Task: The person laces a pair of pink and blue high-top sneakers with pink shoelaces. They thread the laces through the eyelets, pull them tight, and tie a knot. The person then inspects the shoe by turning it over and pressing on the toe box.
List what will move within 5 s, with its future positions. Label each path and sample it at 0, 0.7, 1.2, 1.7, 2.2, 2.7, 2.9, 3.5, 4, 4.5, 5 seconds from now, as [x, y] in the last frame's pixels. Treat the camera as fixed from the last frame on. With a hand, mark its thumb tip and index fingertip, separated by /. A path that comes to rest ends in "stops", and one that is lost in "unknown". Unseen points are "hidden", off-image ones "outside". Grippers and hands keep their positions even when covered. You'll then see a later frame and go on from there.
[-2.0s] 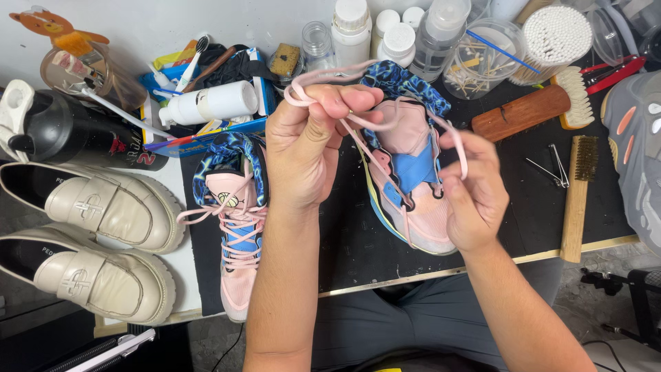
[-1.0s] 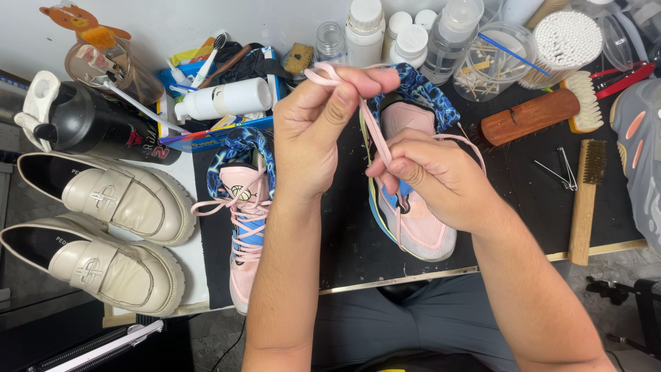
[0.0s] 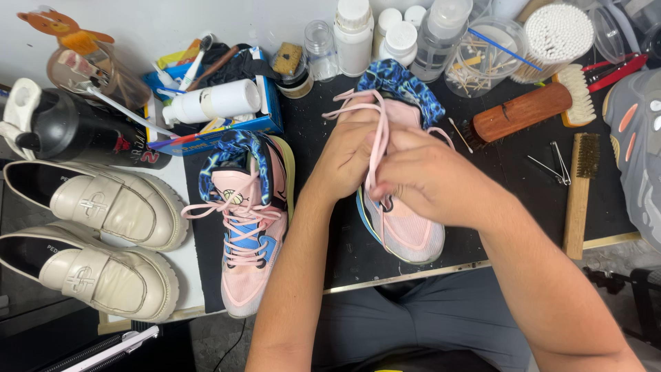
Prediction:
pink and blue high-top sneaker: [401, 165] [393, 174] [398, 172] [375, 174] [361, 171] [350, 165] [346, 169] [362, 171] [367, 168] stops
pink shoelace: [379, 139] [361, 151] [356, 147] [342, 140] [338, 134] [338, 136] [335, 135] [364, 108] [381, 101] [388, 104] [376, 98]
left hand: [383, 134]/[393, 143] [392, 256]/[373, 251] [400, 251]/[375, 247] [359, 260]/[344, 263] [339, 257]/[325, 261] [356, 256]/[360, 249] [348, 262]/[360, 272] [374, 212]/[335, 169] [358, 119]/[358, 105] [385, 118]/[389, 119] [375, 118]/[378, 116]
right hand: [383, 192]/[379, 192] [385, 163]/[382, 153] [363, 151]/[363, 149] [346, 146]/[349, 144] [345, 131]/[345, 127] [346, 127]/[346, 128] [342, 134]/[339, 137] [365, 99]/[365, 110] [399, 58]/[388, 74] [418, 47]/[404, 62] [420, 46]/[399, 51]

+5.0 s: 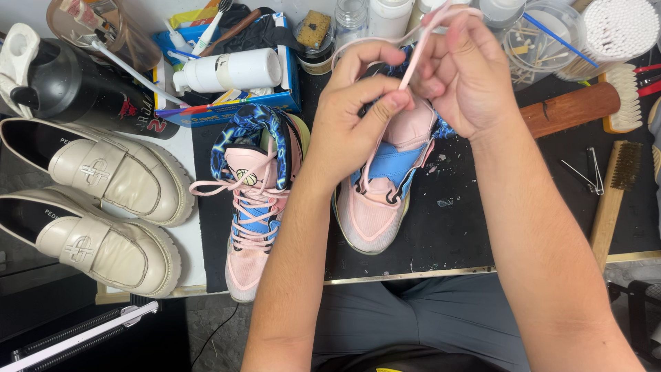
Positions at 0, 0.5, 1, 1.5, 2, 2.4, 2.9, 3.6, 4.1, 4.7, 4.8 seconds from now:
pink shoelace: [408, 77] [385, 84] [412, 86] [396, 108] [401, 121] [401, 119] [435, 118] [428, 129] [383, 177] stops
left hand: [407, 102]/[409, 99] [392, 50]/[405, 65] [374, 76]/[400, 80] [391, 146]/[410, 159] [388, 179]/[389, 173] [391, 161]/[396, 162] [356, 185]/[352, 166] [376, 212]/[375, 202] [379, 214]/[375, 202] [374, 215]/[375, 206] [372, 214]/[370, 205]
right hand: [465, 19]/[438, 24] [380, 91]/[375, 105] [428, 58]/[413, 77] [399, 88]/[393, 98] [408, 100]/[398, 109] [408, 95]/[397, 98] [495, 237]/[481, 224] [479, 303]/[461, 286] [383, 185]/[376, 167] [388, 182]/[383, 171] [384, 182]/[383, 171]

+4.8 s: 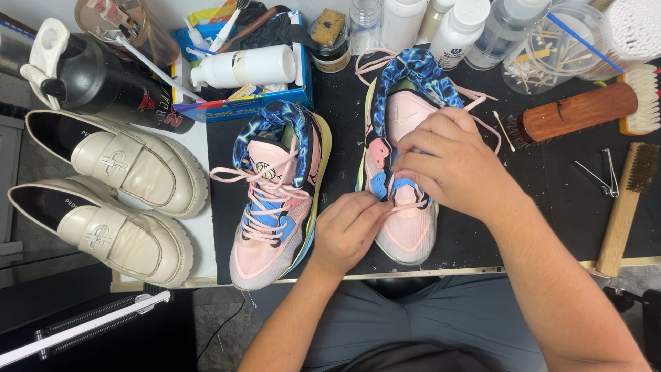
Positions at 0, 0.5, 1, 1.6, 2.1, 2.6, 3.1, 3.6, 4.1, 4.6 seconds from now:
pink shoelace: [396, 176] [391, 177] [393, 177] [393, 178] [390, 180] [400, 169] [434, 150] [438, 153] [433, 165] [434, 163]
left hand: [389, 210]/[387, 201] [384, 206]/[380, 200] [381, 207]/[377, 203] [382, 211]/[390, 197] [389, 217]/[390, 206] [396, 216]/[386, 191] [407, 191]/[393, 160] [428, 184]/[418, 169] [421, 184]/[418, 170] [391, 196]/[390, 186]
right hand: [402, 179]/[402, 168] [401, 173]/[401, 166] [406, 169]/[404, 163] [398, 168]/[401, 164] [390, 177]/[391, 166] [406, 160]/[404, 156] [445, 160]/[451, 159] [453, 153]/[456, 151] [427, 183]/[430, 161] [475, 169]/[472, 169]

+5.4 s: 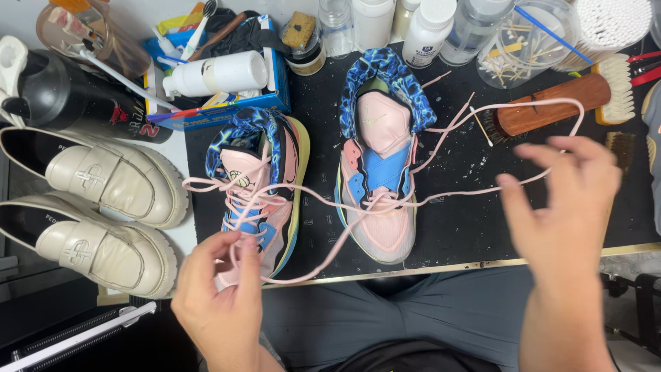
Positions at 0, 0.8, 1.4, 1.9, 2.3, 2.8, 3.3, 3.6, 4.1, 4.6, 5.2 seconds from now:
pink and blue high-top sneaker: [382, 158] [382, 158] [382, 158] [382, 158] [380, 165] [390, 163] [389, 163] [392, 162] stops
pink shoelace: [387, 207] [427, 210] [408, 208] [401, 203] [391, 203] [404, 203] [402, 204] [405, 203] [404, 204] [399, 201] [393, 202]
left hand: [251, 240]/[234, 234] [393, 232]/[386, 207] [377, 230]/[385, 205] [334, 190]/[347, 209] [351, 204]/[353, 194] [379, 208]/[373, 203] [373, 206]/[368, 200] [374, 205]/[385, 181] [374, 208]/[389, 190] [365, 210]/[384, 191] [370, 205]/[373, 190]
right hand: [501, 183]/[520, 156] [444, 184]/[440, 177] [373, 261]/[364, 253] [383, 255]/[379, 238] [392, 213]/[387, 192] [396, 210]/[394, 194] [397, 209]/[391, 198] [397, 207]/[393, 196] [395, 208]/[392, 198] [391, 207]/[395, 196] [384, 209]/[386, 197]

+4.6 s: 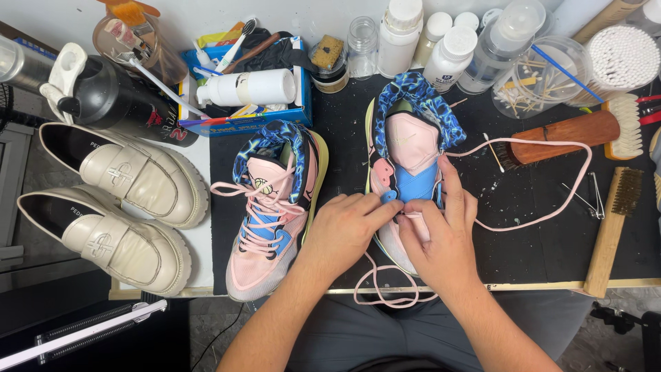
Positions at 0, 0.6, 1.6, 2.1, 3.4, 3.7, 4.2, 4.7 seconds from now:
pink shoelace: [411, 215] [406, 216] [400, 216] [404, 212] [407, 204] [424, 192] [455, 189] [459, 204]
left hand: [377, 222]/[397, 205] [383, 218]/[386, 203] [382, 213]/[383, 205] [384, 215]/[382, 208] [407, 214]/[392, 202] [400, 194]/[396, 194] [397, 192]/[393, 193] [400, 189]/[397, 189]
right hand: [403, 221]/[407, 210] [396, 223]/[398, 210] [393, 222]/[396, 209] [396, 223]/[395, 207] [409, 205]/[410, 199] [451, 182]/[454, 178] [547, 163]/[550, 166] [504, 196]/[510, 175]

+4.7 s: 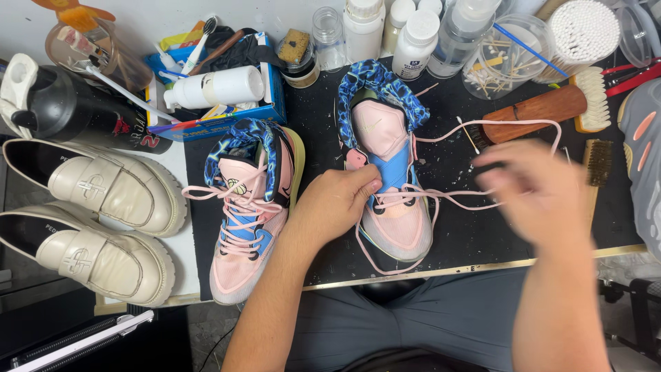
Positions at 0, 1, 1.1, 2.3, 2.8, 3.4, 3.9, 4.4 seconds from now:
pink and blue high-top sneaker: [386, 162] [400, 160] [405, 155] [400, 158] [419, 157] [414, 158] [403, 162] [381, 174]
pink shoelace: [439, 193] [438, 168] [443, 166] [422, 185] [446, 174] [492, 174] [496, 177] [445, 194]
left hand: [379, 182]/[377, 183] [407, 248]/[412, 236] [405, 248]/[403, 235] [406, 220]/[362, 182] [422, 228]/[365, 177] [411, 218]/[364, 169] [391, 213]/[357, 180] [381, 218]/[376, 204]
right hand: [483, 182]/[487, 161] [452, 148]/[456, 149] [478, 135]/[478, 145] [428, 185]/[433, 179] [482, 155]/[486, 165] [618, 157]/[599, 160] [420, 206]/[434, 164] [421, 204]/[423, 193]

